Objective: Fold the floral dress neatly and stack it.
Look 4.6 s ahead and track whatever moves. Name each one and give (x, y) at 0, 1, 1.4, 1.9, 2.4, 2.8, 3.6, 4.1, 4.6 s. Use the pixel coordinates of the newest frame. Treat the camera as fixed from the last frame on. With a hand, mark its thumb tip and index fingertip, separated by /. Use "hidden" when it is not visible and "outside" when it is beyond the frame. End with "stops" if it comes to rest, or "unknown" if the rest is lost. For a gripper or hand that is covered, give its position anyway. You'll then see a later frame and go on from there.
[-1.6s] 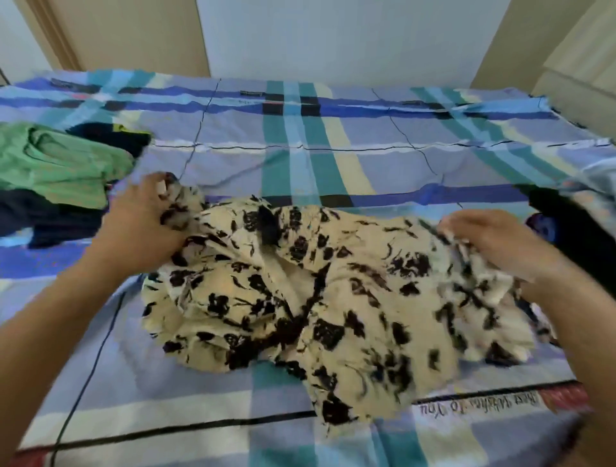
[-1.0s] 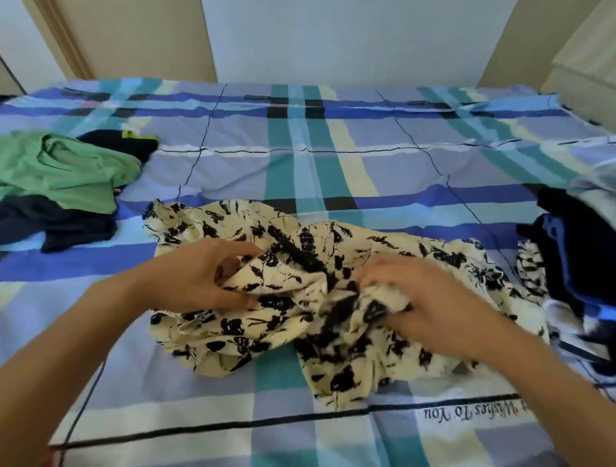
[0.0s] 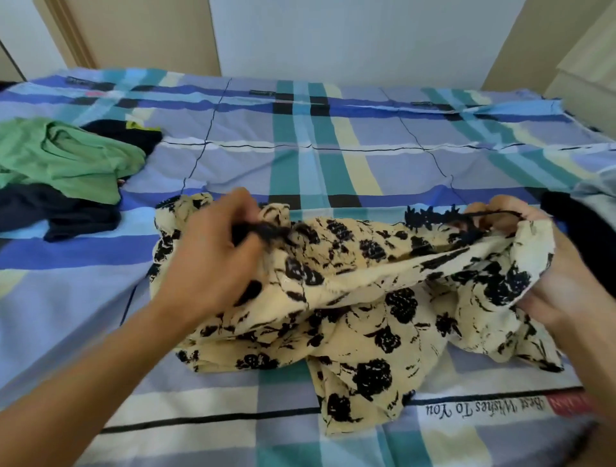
cream dress with black floral print: (351, 303) (343, 296) (353, 244) (321, 209) (306, 215) outside outside outside hidden
left hand: (258, 226)/(264, 232) (235, 211)/(231, 206) (190, 117)/(192, 57) outside (156, 138)/(155, 125) unknown
right hand: (530, 259)/(484, 214) (470, 271)/(461, 255) (501, 105)/(509, 111) outside/(492, 19) (437, 116)/(464, 105) unknown

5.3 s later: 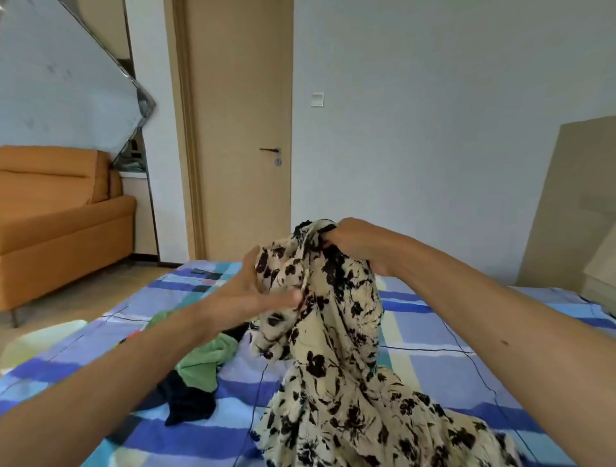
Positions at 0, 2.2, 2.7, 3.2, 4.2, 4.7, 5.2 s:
cream dress with black floral print: (332, 361) (400, 119) (445, 102) outside (385, 456) outside (373, 446)
left hand: (309, 285)/(278, 253) outside unknown
right hand: (317, 242)/(321, 251) outside outside outside/(442, 464) outside outside (433, 380)/(420, 350)

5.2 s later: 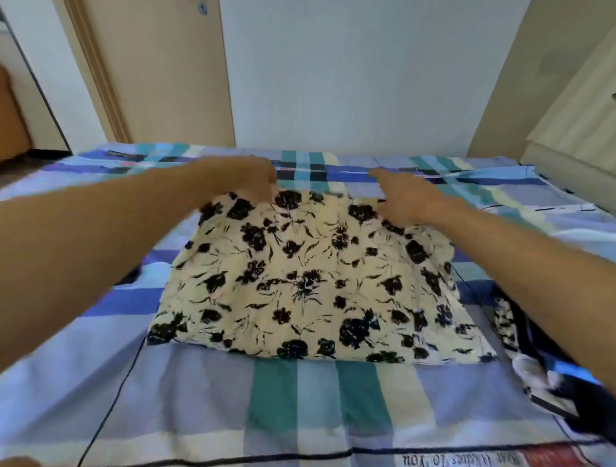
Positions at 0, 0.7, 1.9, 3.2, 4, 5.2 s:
cream dress with black floral print: (313, 279) (311, 300) (219, 304) (277, 316) (196, 316) (298, 332)
left hand: (268, 204)/(273, 188) (268, 300)/(252, 270) (150, 226)/(206, 253) (293, 321)/(279, 302) (223, 265)/(237, 254) (269, 319)/(231, 283)
right hand: (377, 208)/(366, 182) (410, 313)/(435, 292) (164, 230)/(194, 228) (317, 314)/(325, 300) (154, 354)/(179, 312) (342, 321)/(370, 305)

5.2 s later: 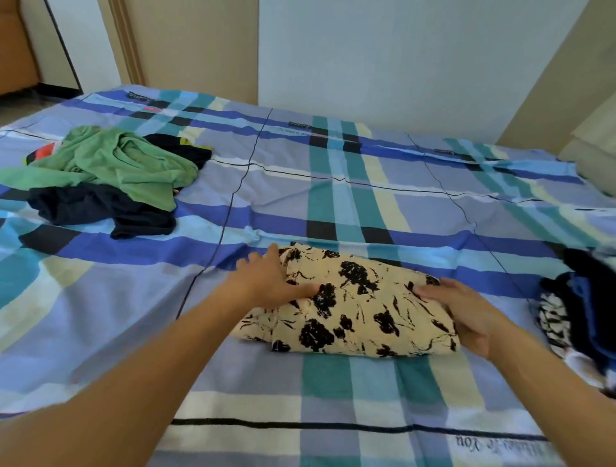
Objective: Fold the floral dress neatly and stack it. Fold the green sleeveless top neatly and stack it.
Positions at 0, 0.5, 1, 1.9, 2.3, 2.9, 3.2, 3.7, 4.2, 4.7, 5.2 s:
cream dress with black floral print: (351, 303) (345, 314) outside outside outside outside stops
green sleeveless top: (116, 164) (116, 164) (116, 164) (116, 164) (116, 164) (116, 164) (116, 164) (116, 164) (116, 164) (128, 168) (170, 197)
left hand: (321, 287)/(274, 247) (332, 305)/(318, 294) outside outside outside (514, 193)/(496, 156) (340, 211)/(328, 183) (187, 189)/(174, 176) (131, 180)/(127, 181) (181, 216)/(168, 198) (235, 241)/(237, 221)
right hand: (408, 298)/(418, 285) (419, 316)/(426, 290) outside outside outside (537, 200)/(557, 154) (366, 199)/(381, 154) (194, 219)/(197, 197) (163, 230)/(169, 223) (207, 230)/(209, 219) (309, 256)/(306, 249)

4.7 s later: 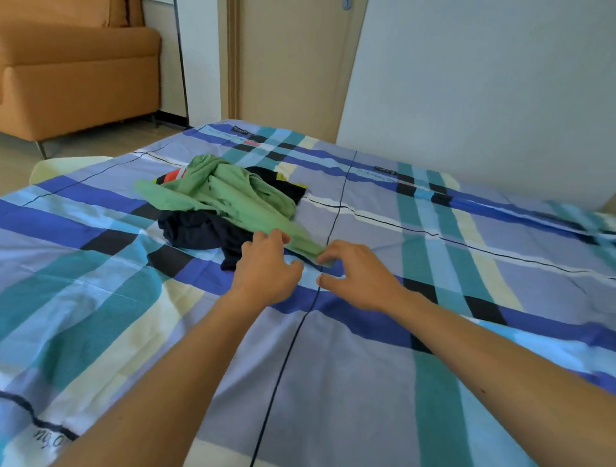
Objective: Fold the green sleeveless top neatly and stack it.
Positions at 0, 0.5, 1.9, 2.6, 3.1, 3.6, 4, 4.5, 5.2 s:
green sleeveless top: (241, 199) (292, 238) (488, 399) (469, 394) (516, 399) (538, 402) (602, 346) outside hidden
left hand: (298, 262)/(285, 240) (346, 296)/(348, 275) (369, 366)/(385, 315) (475, 354)/(492, 368) outside/(505, 358) outside outside outside unknown
right hand: (320, 279)/(320, 266) (468, 351)/(461, 340) (615, 401)/(612, 382) outside/(513, 413) outside outside (599, 465)/(597, 359) outside unknown

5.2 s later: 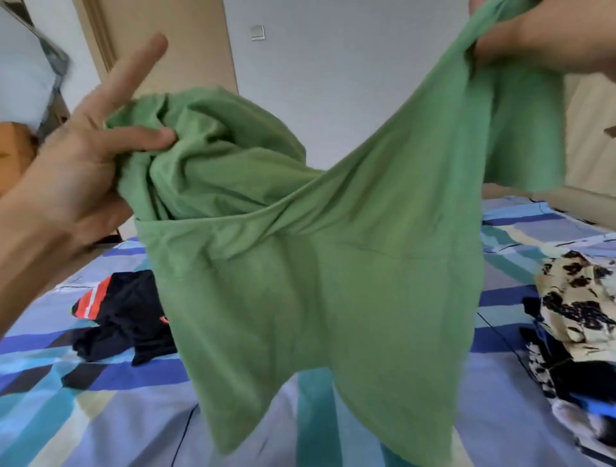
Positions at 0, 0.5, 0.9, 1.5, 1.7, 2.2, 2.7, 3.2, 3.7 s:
green sleeveless top: (332, 260) (352, 395) (360, 420) (353, 421) (351, 421) (352, 400) (355, 393) (349, 401) (360, 446)
left hand: (186, 143)/(176, 60) (236, 288)/(218, 264) (285, 445)/(265, 453) outside/(243, 445) (253, 442)/(246, 432) (271, 308)/(273, 314) (276, 270)/(264, 263) (281, 289)/(287, 284) (278, 400)/(274, 389)
right hand: (453, 59)/(455, 53) (368, 269)/(360, 226) (432, 404)/(442, 365) outside/(435, 452) outside/(474, 445) (389, 301)/(421, 292) (391, 279)/(395, 271) (405, 294)/(399, 286) (459, 402)/(471, 406)

